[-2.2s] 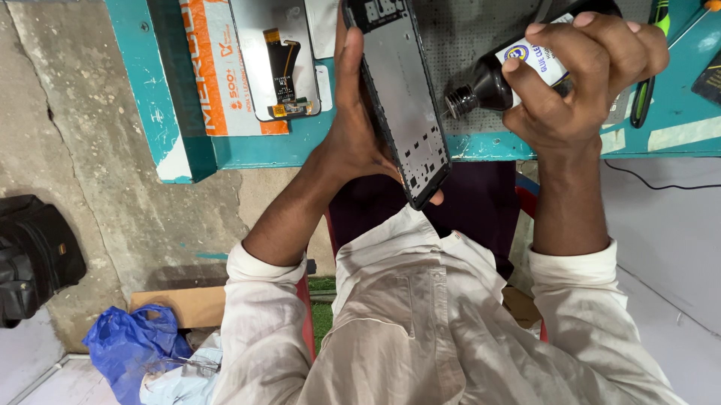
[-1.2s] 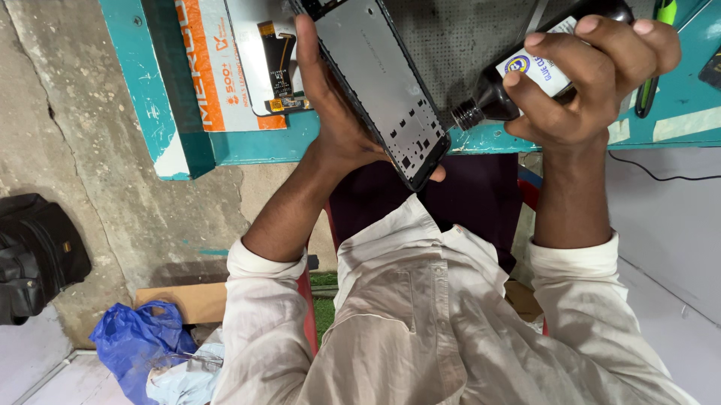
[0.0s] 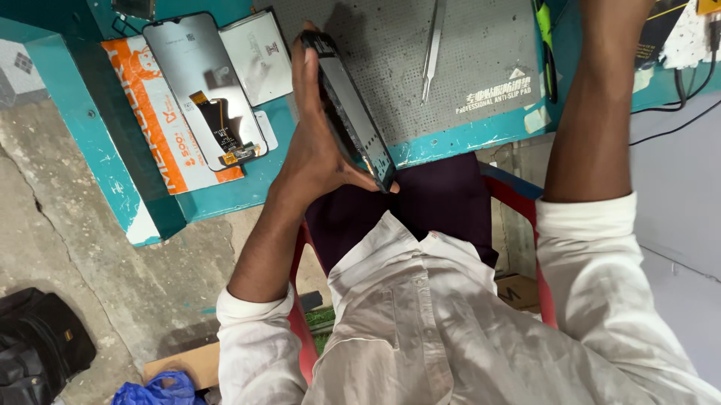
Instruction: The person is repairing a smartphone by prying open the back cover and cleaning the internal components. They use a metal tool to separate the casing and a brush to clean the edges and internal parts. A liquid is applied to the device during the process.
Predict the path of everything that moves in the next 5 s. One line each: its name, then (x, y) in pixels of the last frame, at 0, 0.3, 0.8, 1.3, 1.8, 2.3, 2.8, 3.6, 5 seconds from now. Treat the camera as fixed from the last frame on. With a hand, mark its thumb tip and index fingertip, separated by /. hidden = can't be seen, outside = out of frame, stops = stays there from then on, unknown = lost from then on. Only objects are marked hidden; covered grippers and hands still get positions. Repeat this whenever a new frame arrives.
black smartphone frame: (349, 110) (349, 110) (358, 102) (362, 94) (368, 99) (374, 99) (373, 104) (373, 103) (371, 97)
metal tweezers: (433, 47) (433, 47) (427, 66) (467, 42) (509, 115) (458, 150) (451, 158) (466, 144) (458, 112)
left hand: (390, 197)/(308, 60) (390, 198)/(314, 57) (391, 188)/(328, 51) (386, 166)/(335, 41) (389, 165)/(342, 40) (385, 155)/(355, 50) (381, 157)/(353, 60) (379, 153)/(350, 61) (384, 154)/(350, 46)

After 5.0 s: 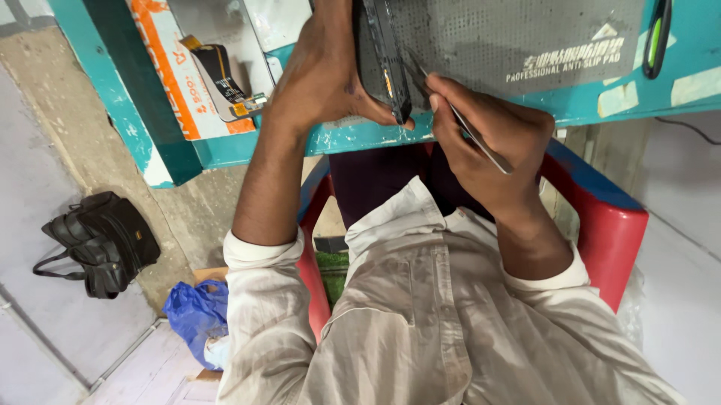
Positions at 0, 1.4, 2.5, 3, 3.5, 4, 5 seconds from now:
black smartphone frame: (385, 54) (379, 45) (376, 44) (375, 32) (368, 30) (368, 37) (364, 37)
metal tweezers: (460, 115) (453, 104) (444, 133) (448, 119) (423, 20) (418, 2) (417, 18)
left hand: (399, 124)/outside (398, 130)/outside (398, 130)/outside (396, 125)/outside (393, 139)/outside (389, 129)/outside (387, 146)/outside
right hand: (436, 102)/(439, 83) (424, 73)/(424, 50) (421, 100)/(419, 75) (422, 92)/(420, 66) outside outside outside

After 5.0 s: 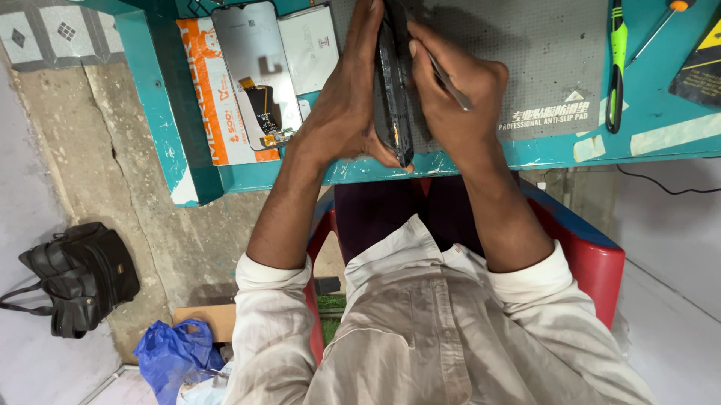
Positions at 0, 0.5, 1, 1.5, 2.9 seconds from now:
black smartphone frame: (393, 84) (395, 85) (396, 89) (397, 94) (400, 104)
metal tweezers: (439, 72) (449, 74) (462, 154) (463, 176) (437, 206)
left hand: (400, 176)/(368, 9) (398, 173)/(373, 11) (398, 172)/(373, 15) (398, 172)/(375, 25) (402, 167)/(386, 44)
right hand: (412, 43)/(411, 20) (418, 48)/(418, 30) (436, 129)/(434, 110) (438, 150)/(435, 134) (427, 175)/(426, 156)

